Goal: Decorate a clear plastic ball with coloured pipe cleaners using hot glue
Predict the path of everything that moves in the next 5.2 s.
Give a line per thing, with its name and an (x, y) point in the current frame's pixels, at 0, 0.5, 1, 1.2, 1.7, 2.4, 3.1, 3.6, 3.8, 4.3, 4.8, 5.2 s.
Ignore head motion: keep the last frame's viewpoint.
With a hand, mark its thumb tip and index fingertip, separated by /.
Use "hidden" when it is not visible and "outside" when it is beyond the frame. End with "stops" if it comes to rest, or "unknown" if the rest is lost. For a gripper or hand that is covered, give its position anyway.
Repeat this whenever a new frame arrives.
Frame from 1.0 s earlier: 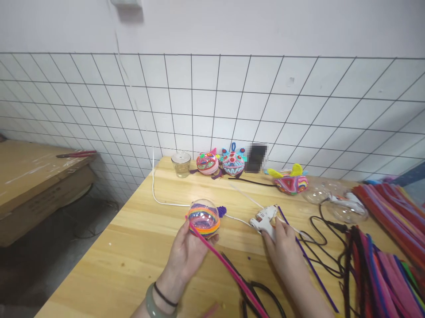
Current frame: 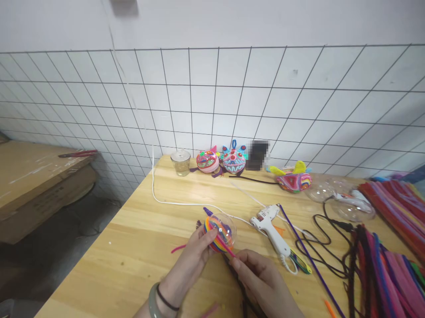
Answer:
clear plastic ball wrapped with coloured pipe cleaners: (220, 233) (222, 238) (224, 239) (224, 239) (224, 240) (225, 240) (225, 240) (225, 240) (226, 240) (224, 238) (223, 237) (221, 234)
left hand: (218, 229)/(224, 226) (217, 230)/(227, 231) (218, 230)/(227, 234) (217, 230)/(228, 233) (217, 230)/(229, 235) (218, 230)/(231, 234) (218, 231)/(231, 235) (218, 229)/(229, 229) (221, 232)/(230, 231) (235, 251)/(229, 230) (226, 238)/(220, 220) (225, 237)/(210, 210)

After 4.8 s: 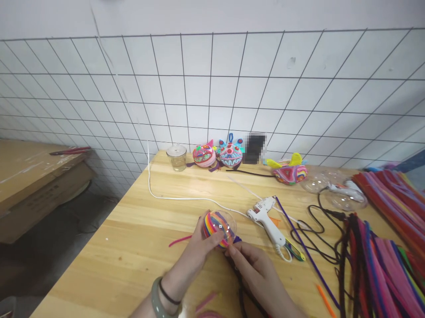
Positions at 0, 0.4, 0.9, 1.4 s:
clear plastic ball wrapped with coloured pipe cleaners: (219, 230) (217, 227) (214, 221) (203, 214)
long pink pipe cleaner: (228, 246) (227, 247) (239, 266) (241, 263)
left hand: (222, 231)/(217, 213) (221, 229)/(207, 204) (214, 228)/(208, 205) (198, 213)/(203, 207)
right hand: (229, 245)/(228, 265) (228, 247)/(227, 267) (233, 249)/(233, 282) (248, 230)/(244, 233)

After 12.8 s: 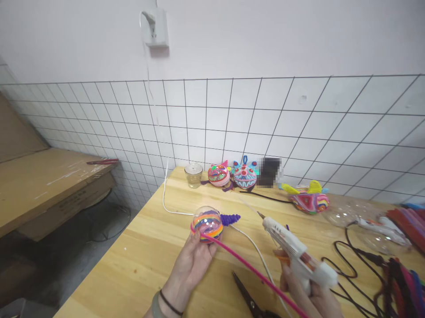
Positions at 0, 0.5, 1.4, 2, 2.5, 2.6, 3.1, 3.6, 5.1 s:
clear plastic ball wrapped with coloured pipe cleaners: (207, 224) (210, 226) (213, 229) (214, 229) (219, 234) (223, 238) (238, 249) (239, 251) (243, 258)
long pink pipe cleaner: (254, 270) (253, 276) (253, 279) (257, 282) (258, 285) (260, 287) (280, 296) (290, 299) (292, 292)
white hot glue gun: (294, 250) (272, 244) (269, 245) (254, 248) (259, 235) stops
left hand: (200, 228)/(208, 220) (202, 232)/(209, 221) (207, 235)/(213, 223) (208, 234)/(212, 222) (214, 239)/(218, 227) (219, 244)/(225, 228) (234, 260)/(235, 236) (235, 260)/(237, 241) (246, 294)/(234, 229)
right hand: (285, 269)/(280, 259) (274, 257)/(270, 245) (278, 259)/(270, 249) (263, 267)/(253, 252) (251, 279)/(248, 263) (249, 287)/(247, 273) (255, 278)/(252, 278) (258, 270)/(258, 282) (258, 281)/(258, 284)

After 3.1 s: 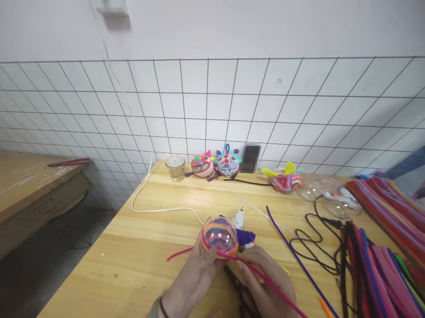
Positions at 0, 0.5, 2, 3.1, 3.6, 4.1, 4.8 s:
clear plastic ball wrapped with coloured pipe cleaners: (220, 237) (221, 238) (225, 245) stops
long pink pipe cleaner: (259, 274) (267, 275) (269, 268) (289, 283) (284, 279) (278, 274) (281, 274)
left hand: (216, 249)/(217, 225) (217, 249)/(219, 229) (226, 279)/(216, 218) (221, 266)/(204, 218) (222, 268)/(203, 217) (221, 270)/(205, 218) (225, 263)/(207, 216)

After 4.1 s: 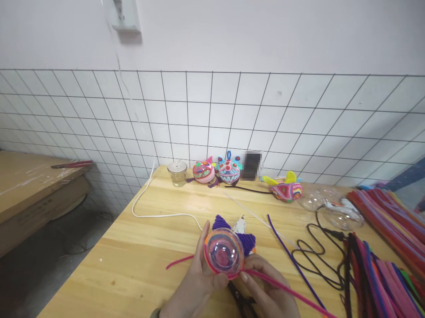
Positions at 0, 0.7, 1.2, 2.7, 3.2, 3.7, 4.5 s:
long pink pipe cleaner: (280, 286) (283, 286) (290, 288) (299, 291) (292, 291) (284, 290) (291, 291)
left hand: (222, 279)/(206, 225) (226, 272)/(208, 224) (224, 270)/(209, 224) (235, 277)/(218, 234) (233, 267)/(212, 229) (232, 267)/(215, 234) (234, 274)/(221, 236)

